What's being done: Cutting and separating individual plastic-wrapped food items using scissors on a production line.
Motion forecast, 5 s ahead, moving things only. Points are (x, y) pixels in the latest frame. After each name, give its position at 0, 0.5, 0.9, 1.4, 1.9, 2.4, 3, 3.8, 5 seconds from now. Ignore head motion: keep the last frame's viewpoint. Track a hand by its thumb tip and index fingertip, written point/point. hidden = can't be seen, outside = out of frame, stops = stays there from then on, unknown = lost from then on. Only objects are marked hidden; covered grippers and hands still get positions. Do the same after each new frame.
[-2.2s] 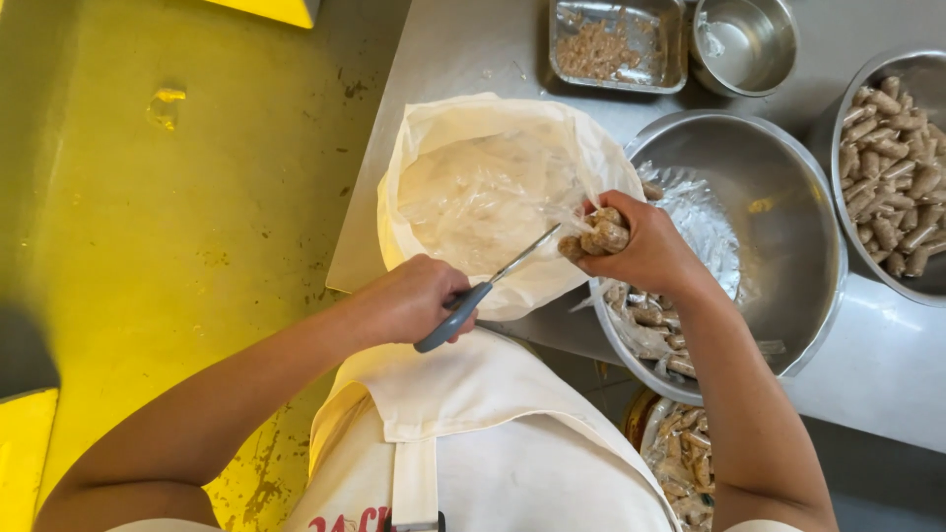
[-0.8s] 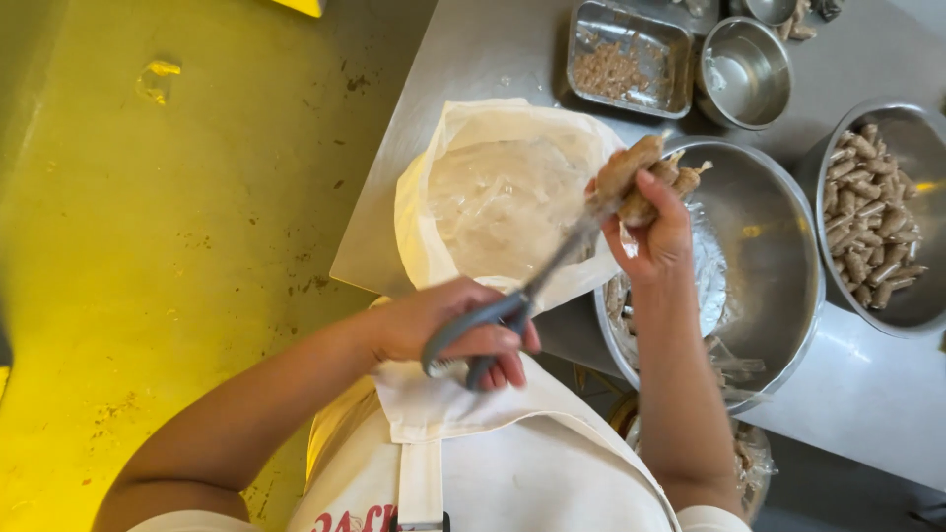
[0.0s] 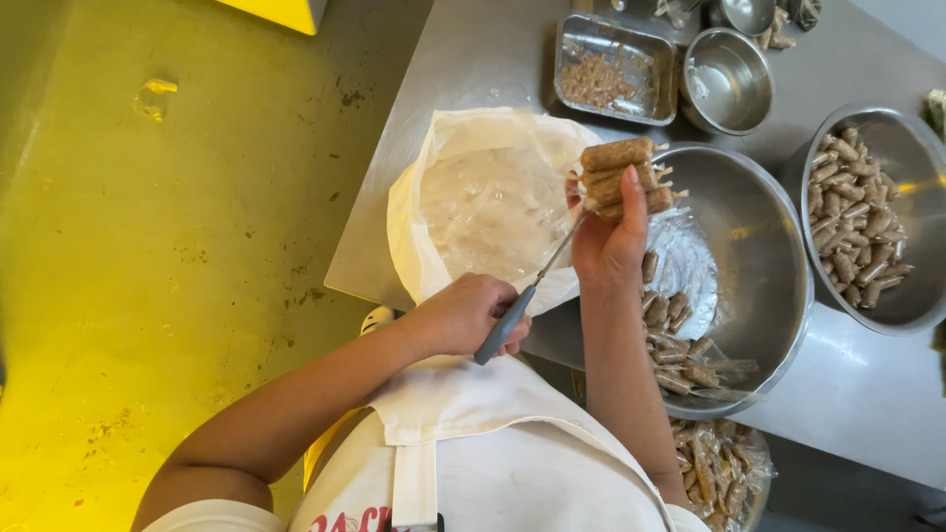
grey-handled scissors: (528, 293) (527, 294) (521, 294) (518, 296) (514, 287) (506, 284) (499, 293) (493, 269) (655, 271)
bunch of wrapped sausages: (622, 177) (610, 189) (607, 199) (619, 200) (609, 203) (604, 212) (595, 219) (656, 229) hidden
left hand: (526, 335)/(514, 338) (530, 329)/(525, 338) (526, 329)/(521, 336) (522, 328)/(522, 350) (522, 322)/(522, 337) (513, 310)/(512, 322) (503, 329)/(505, 334) (499, 296)/(500, 305) (661, 297)/(660, 266)
right hand: (630, 166)/(630, 155) (620, 174)/(617, 162) (630, 187)/(618, 177) (626, 189)/(623, 175) (620, 193)/(618, 181) (619, 198)/(614, 194) (608, 205)/(602, 205) (683, 221)/(666, 225) (657, 251)/(640, 257)

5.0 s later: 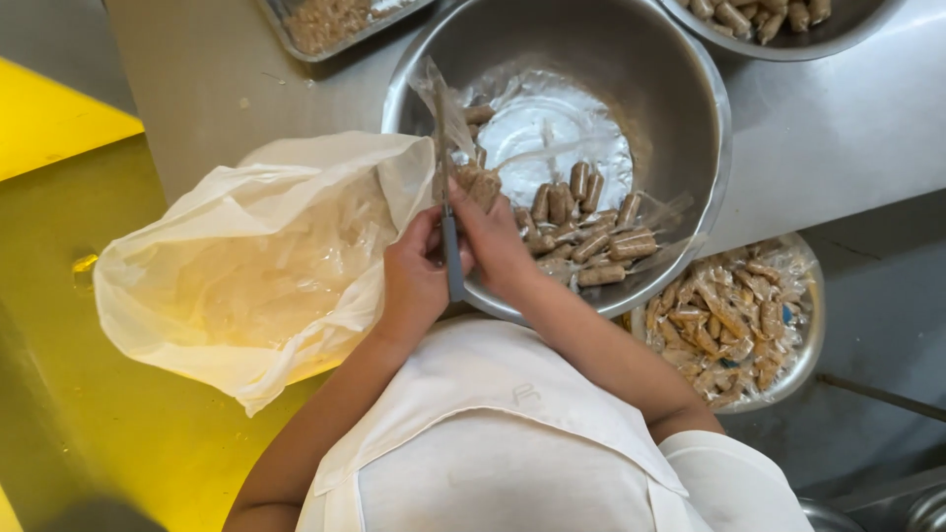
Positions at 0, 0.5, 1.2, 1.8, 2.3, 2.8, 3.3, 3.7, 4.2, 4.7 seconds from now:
grey-handled scissors: (448, 219) (448, 259) (434, 271) (390, 291) (99, 100) (239, 378) (257, 395) (265, 389) (258, 381) (236, 389)
white plastic bag of wrapper scraps: (263, 263) (263, 263) (263, 263) (263, 263) (241, 246) (219, 258) stops
bunch of wrapped sausages: (476, 183) (585, 174) (664, 95) (533, 181) (579, 137) (346, 213) (308, 259) (337, 252) (326, 271) (327, 282)
left hand: (470, 243)/(453, 207) (470, 270)/(452, 243) (457, 292)/(444, 265) (399, 321)/(389, 285) (116, 148)/(125, 150) (243, 421)/(237, 429) (262, 443)/(268, 424) (272, 439)/(275, 420) (265, 425)/(271, 410) (244, 426)/(256, 426)
right hand: (449, 187)/(446, 199) (571, 189)/(610, 163) (653, 111)/(639, 60) (525, 201)/(539, 176) (563, 142)/(573, 115) (344, 260)/(333, 217) (314, 300)/(304, 260) (345, 298)/(337, 252) (338, 298)/(321, 264) (344, 308)/(323, 277)

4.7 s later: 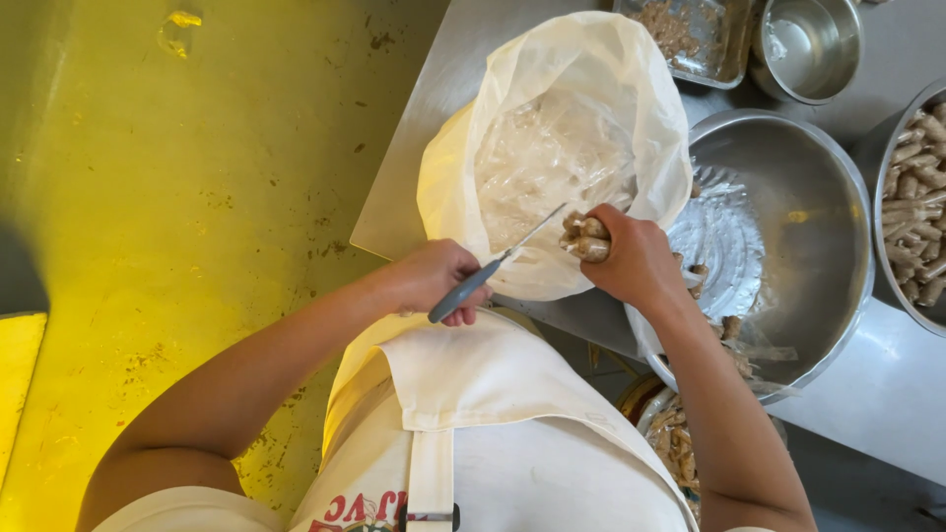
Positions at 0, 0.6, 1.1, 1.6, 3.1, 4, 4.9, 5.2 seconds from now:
grey-handled scissors: (494, 266) (578, 297) (567, 290) (562, 290) (560, 281) (557, 294) (552, 281) (559, 273)
bunch of wrapped sausages: (585, 236) (699, 152) (680, 172) (674, 182) (661, 194) (684, 192) (671, 197) (664, 202)
left hand: (483, 299)/(479, 305) (582, 331)/(577, 348) (575, 326)/(566, 334) (570, 325)/(556, 333) (569, 315)/(566, 324) (558, 328)/(556, 340) (560, 315)/(560, 325) (569, 304)/(569, 316)
right hand: (583, 265)/(582, 230) (703, 137)/(685, 129) (681, 152)/(664, 159) (677, 159)/(663, 167) (657, 175)/(646, 180) (690, 173)/(674, 178) (668, 179)/(663, 177) (661, 180)/(658, 180)

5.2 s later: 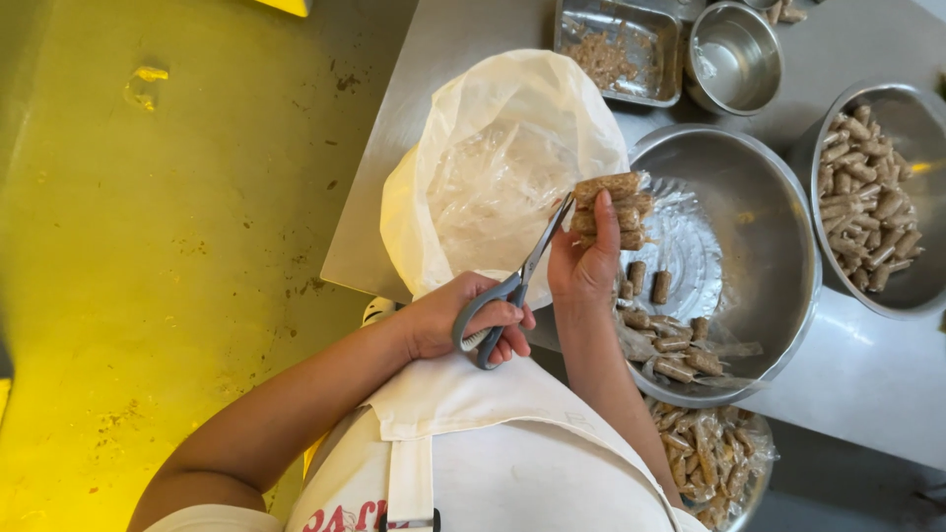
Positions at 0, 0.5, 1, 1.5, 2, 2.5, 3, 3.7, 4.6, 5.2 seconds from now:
grey-handled scissors: (514, 285) (491, 270) (532, 269) (585, 268) (586, 270) (626, 277) (620, 274) (596, 267) (488, 283) (472, 300)
bunch of wrapped sausages: (610, 211) (897, 201) hidden hidden hidden hidden hidden hidden hidden hidden
bunch of wrapped sausages: hidden hidden hidden (676, 219) (662, 247) (705, 278) (781, 267) (647, 233) (598, 229) (568, 254)
left hand: (525, 314)/(528, 326) (501, 293)/(501, 309) (542, 297)/(540, 304) (598, 291)/(594, 295) (603, 293)/(596, 294) (638, 301)/(629, 307) (632, 299)/(622, 299) (611, 295)/(603, 292) (487, 319)/(475, 314) (461, 340)/(458, 338)
right hand: (604, 191)/(604, 191) outside/(928, 159) (624, 280)/(662, 275) (671, 217)/(682, 212) (657, 266)/(665, 259) (692, 277)/(705, 281) (780, 274)/(777, 231) (638, 229)/(654, 216) (574, 265)/(581, 222) (565, 304)/(547, 264)

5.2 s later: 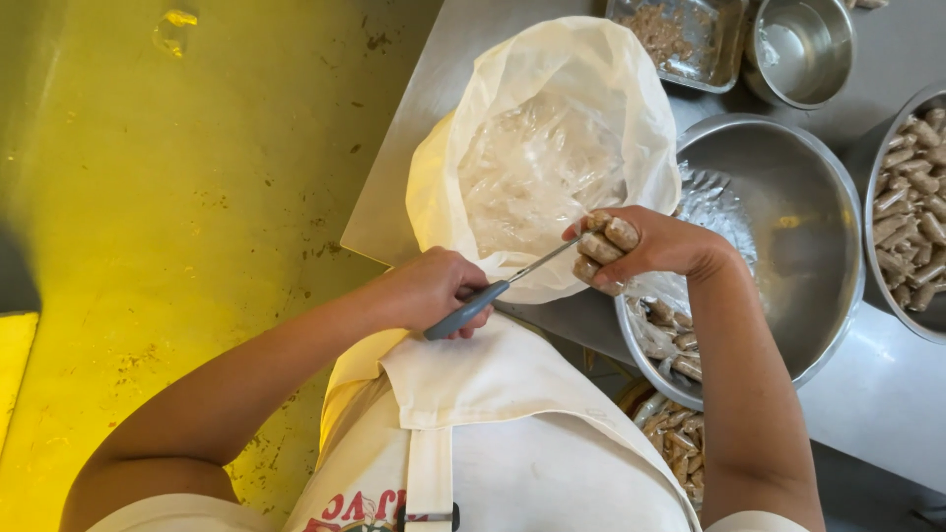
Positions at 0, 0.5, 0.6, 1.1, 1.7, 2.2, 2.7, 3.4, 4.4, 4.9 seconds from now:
grey-handled scissors: (498, 288) (486, 278) (491, 279) (494, 266) (491, 261) (568, 287) (560, 275) (554, 276) (552, 266) (514, 239)
bunch of wrapped sausages: (603, 248) (615, 230) (612, 229) (600, 239) (583, 226) (703, 125) (674, 150) (679, 154) (662, 182) hidden
left hand: (483, 329)/(479, 325) (472, 314)/(461, 306) (477, 315)/(466, 305) (484, 305)/(473, 296) (486, 295)/(478, 304) (570, 327)/(569, 338) (569, 311)/(566, 324) (560, 311)/(556, 320) (562, 299)/(560, 310) (523, 267)/(522, 283)
right hand: (594, 301)/(580, 257) (597, 278)/(587, 236) (597, 276)/(584, 233) (588, 285)/(588, 247) (566, 260)/(585, 219) (711, 107)/(688, 97) (687, 131)/(678, 122) (693, 137)/(676, 131) (674, 162)/(663, 160) outside

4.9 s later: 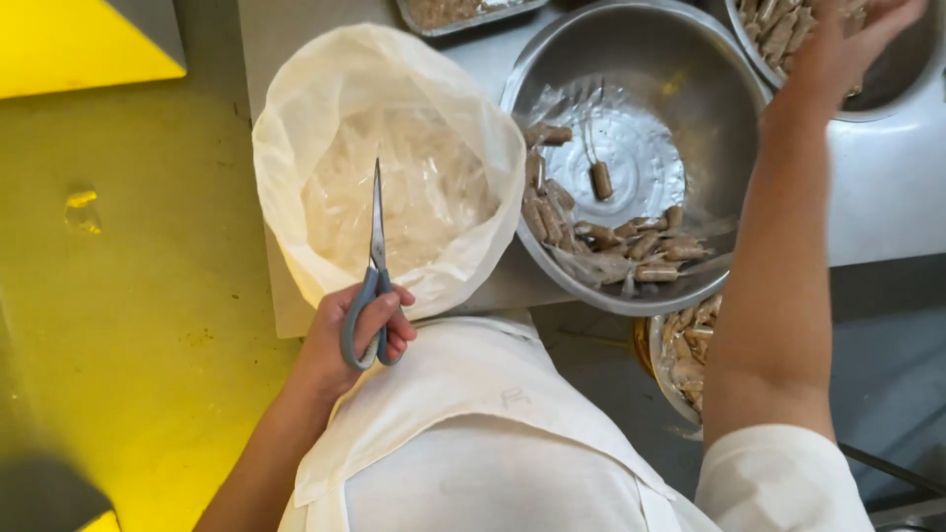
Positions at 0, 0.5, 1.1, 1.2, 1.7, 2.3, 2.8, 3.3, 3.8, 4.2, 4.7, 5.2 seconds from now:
grey-handled scissors: (375, 273) (438, 251) (511, 227) (520, 225) (523, 227) (516, 235) (462, 276) (395, 298) (377, 298) (369, 298) (368, 297) (350, 289)
bunch of wrapped sausages: hidden (592, 129) (643, 141) (619, 200) (599, 118) (568, 173) (558, 148) (481, 184) (460, 179) (450, 185) (431, 198) (431, 203)
left hand: (396, 295)/(409, 307) (460, 272)/(465, 277) (534, 247)/(533, 248) (542, 245)/(541, 249) (547, 250)/(544, 253) (539, 256)/(536, 252) (470, 315)/(448, 305) (396, 338)/(377, 333) (384, 341)/(380, 339) (377, 336)/(383, 339) (374, 337)/(384, 331) (357, 319)/(365, 327)
right hand: outside (598, 143)/(595, 125) (639, 163)/(644, 146) (622, 231)/(620, 210) (597, 133)/(592, 120) (570, 188)/(583, 167) (537, 186)/(536, 135) (478, 224)/(478, 168) (477, 196)/(473, 166) (466, 173)/(455, 162) (444, 169)/(430, 161) (426, 189)/(418, 173)

